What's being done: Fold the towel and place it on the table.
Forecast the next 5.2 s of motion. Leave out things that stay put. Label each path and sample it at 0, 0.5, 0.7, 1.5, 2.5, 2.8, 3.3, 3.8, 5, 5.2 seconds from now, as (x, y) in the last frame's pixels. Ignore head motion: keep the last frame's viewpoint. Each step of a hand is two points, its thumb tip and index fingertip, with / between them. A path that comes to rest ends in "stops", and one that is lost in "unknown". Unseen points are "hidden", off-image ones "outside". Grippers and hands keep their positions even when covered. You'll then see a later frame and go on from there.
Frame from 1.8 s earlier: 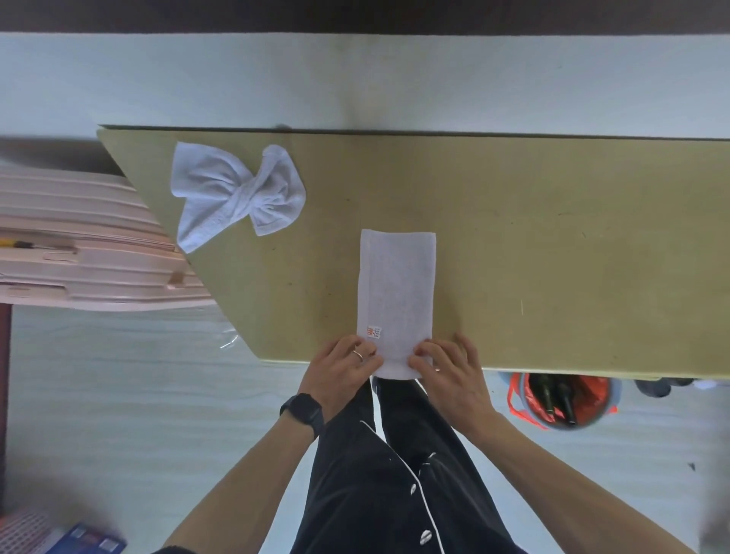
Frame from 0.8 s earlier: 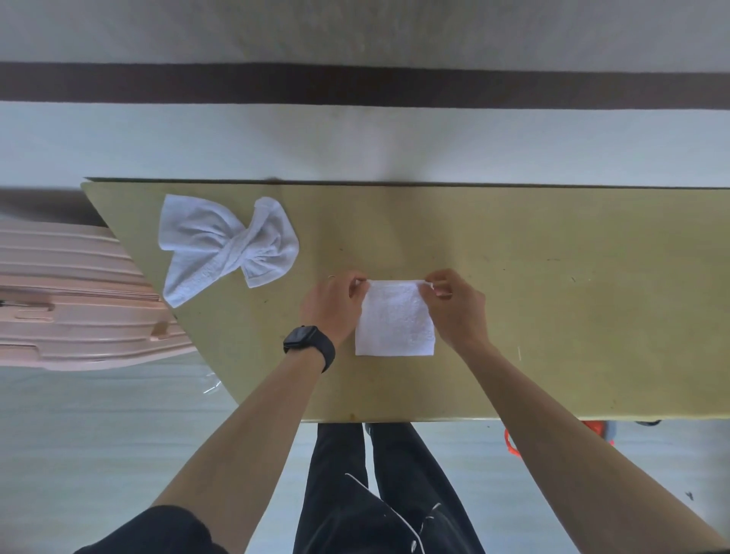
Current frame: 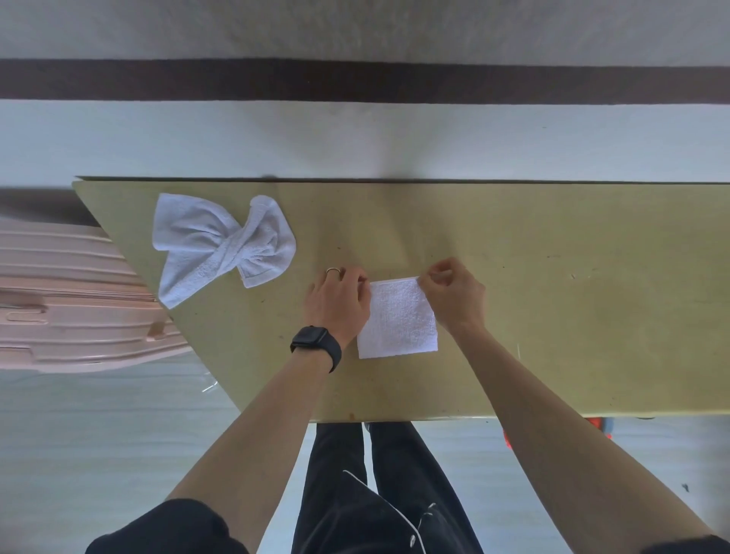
white towel with small label: (398, 318) (393, 316) (400, 316) (397, 328) outside outside outside hidden outside outside
left hand: (360, 281)/(359, 278) (377, 318)/(376, 304) (378, 312)/(373, 297) (367, 320)/(357, 324) outside unknown
right hand: (426, 276)/(429, 272) (415, 332)/(412, 303) (418, 328)/(422, 303) (423, 330)/(424, 324) outside outside unknown

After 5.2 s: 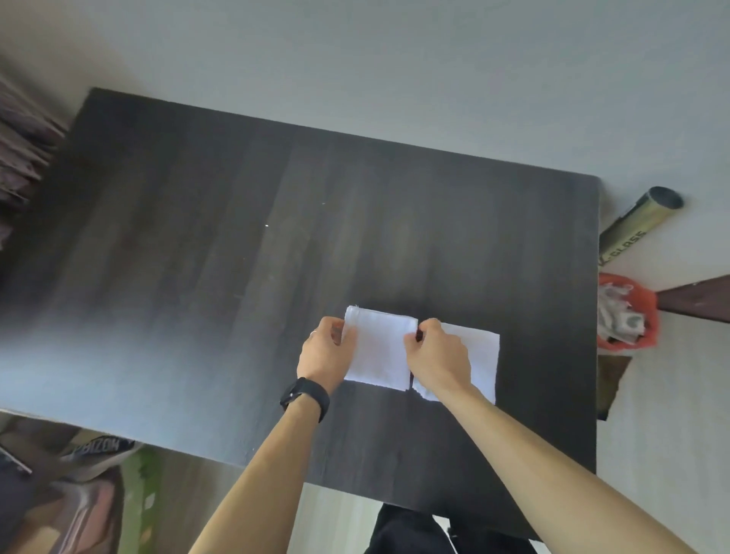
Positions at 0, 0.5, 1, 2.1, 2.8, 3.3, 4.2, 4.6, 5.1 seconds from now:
left hand: (353, 328)/(346, 324) (367, 353)/(354, 315) (385, 350)/(378, 315) outside unknown
right hand: (416, 332)/(423, 340) (385, 355)/(393, 322) (430, 382)/(427, 357) unknown

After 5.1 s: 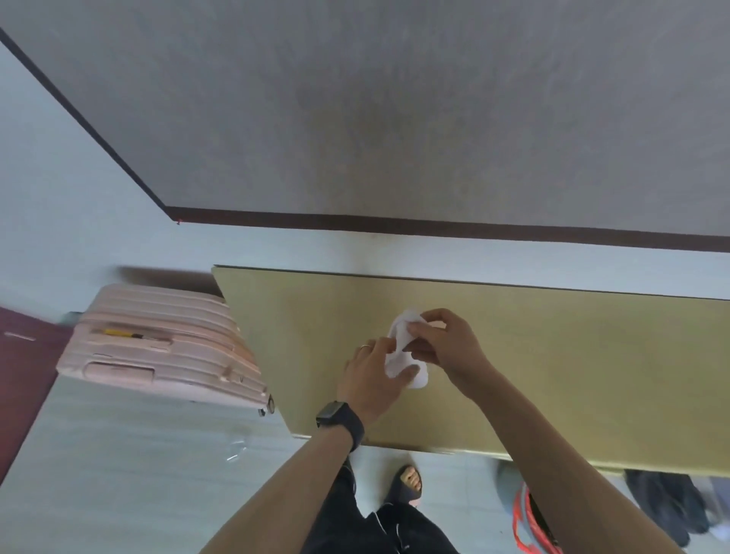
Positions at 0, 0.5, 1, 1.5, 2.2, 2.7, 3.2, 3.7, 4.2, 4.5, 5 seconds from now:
white towel: (406, 348) (422, 345) (396, 289) (389, 365) (387, 388) (388, 385) (389, 386) (393, 387) (393, 384) (391, 387) (388, 366)
left hand: (411, 364)/(396, 346) (375, 313)/(374, 317) (349, 258)/(350, 257) (342, 398)/(343, 396) (334, 359)/(336, 357) (338, 355)/(341, 355) (350, 357)/(349, 349) (369, 351)/(370, 355) (376, 371)/(375, 360) (380, 391)/(370, 366) (374, 351)/(401, 339)
right hand: (412, 325)/(414, 321) (479, 329)/(465, 320) (470, 273)/(463, 270) (438, 402)/(435, 400) (440, 366)/(438, 364) (441, 361)/(435, 358) (431, 366)/(429, 357) (420, 358)/(418, 360) (414, 371)/(415, 361) (405, 389)/(416, 367) (398, 407)/(408, 396)

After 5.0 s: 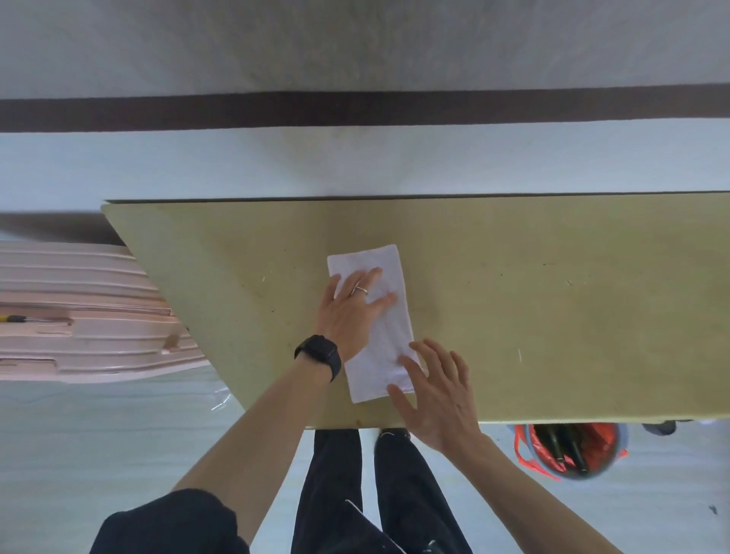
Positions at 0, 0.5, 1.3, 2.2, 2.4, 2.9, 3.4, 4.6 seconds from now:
white towel: (378, 326) (384, 343) (387, 336) (384, 327) (385, 324) (384, 326) (388, 333) outside
left hand: (357, 309)/(393, 289) (361, 436)/(372, 406) (360, 313)/(359, 307) (360, 303)/(355, 285) (377, 328)/(375, 294) (363, 322)/(337, 308) (367, 322)/(360, 321) outside
right hand: (395, 382)/(407, 362) (424, 418)/(407, 401) (415, 311)/(415, 309) (408, 318)/(411, 302) (396, 338)/(404, 303) (408, 324)/(431, 305) (405, 323)/(411, 314) outside

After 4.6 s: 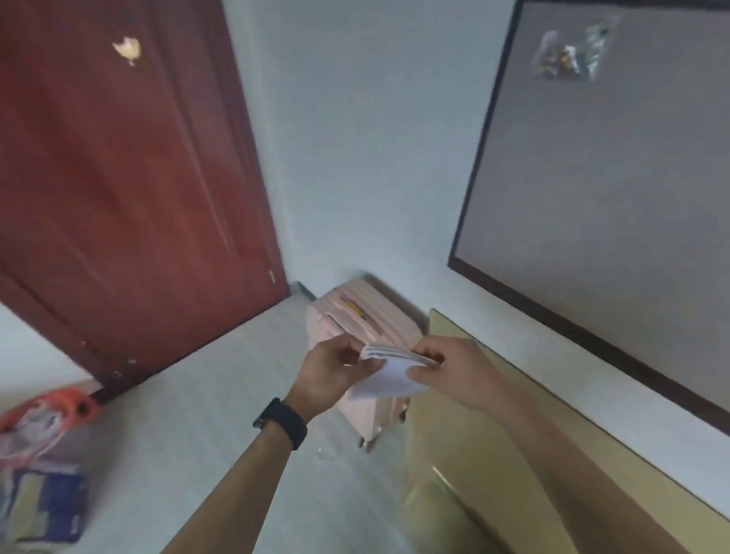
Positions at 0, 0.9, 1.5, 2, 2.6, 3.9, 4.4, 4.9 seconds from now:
white towel: (390, 370) outside outside outside outside outside outside outside
left hand: (380, 366)/(368, 367) outside unknown
right hand: (415, 373)/(422, 369) outside outside outside outside outside outside outside

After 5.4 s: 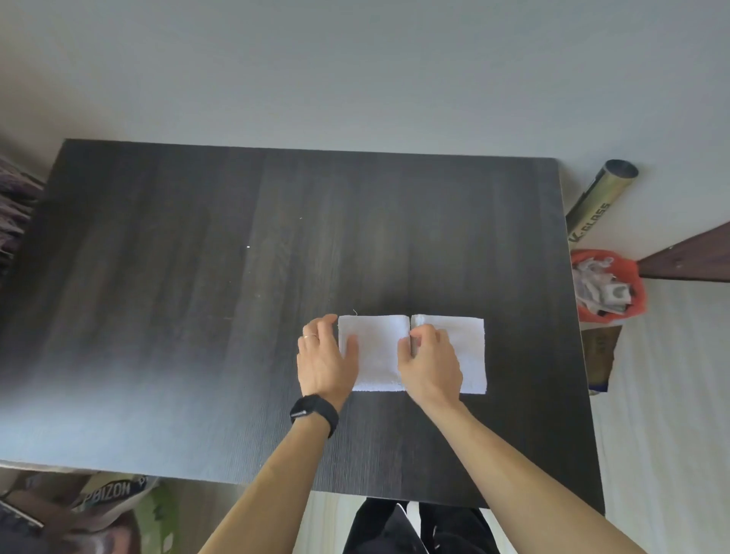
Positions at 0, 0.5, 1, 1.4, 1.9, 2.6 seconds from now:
white towel: (374, 353) (373, 347) (373, 347) (373, 347) (387, 330) (443, 180)
stack of folded white towels: (374, 355) (374, 355) (374, 355) (374, 355) (389, 334) (444, 184)
stack of folded white towels: (460, 350) (460, 350) (460, 350) (460, 350) (456, 337) (499, 187)
left hand: (352, 340)/(338, 321) (382, 355)/(375, 323) (401, 356)/(386, 319) (401, 364)/(378, 329) (375, 367)/(382, 320) (431, 206)/(440, 169)
right hand: (408, 338)/(414, 337) (399, 360)/(403, 328) (428, 360)/(443, 330) (430, 374)/(456, 335) (460, 377)/(463, 337) (507, 213)/(509, 184)

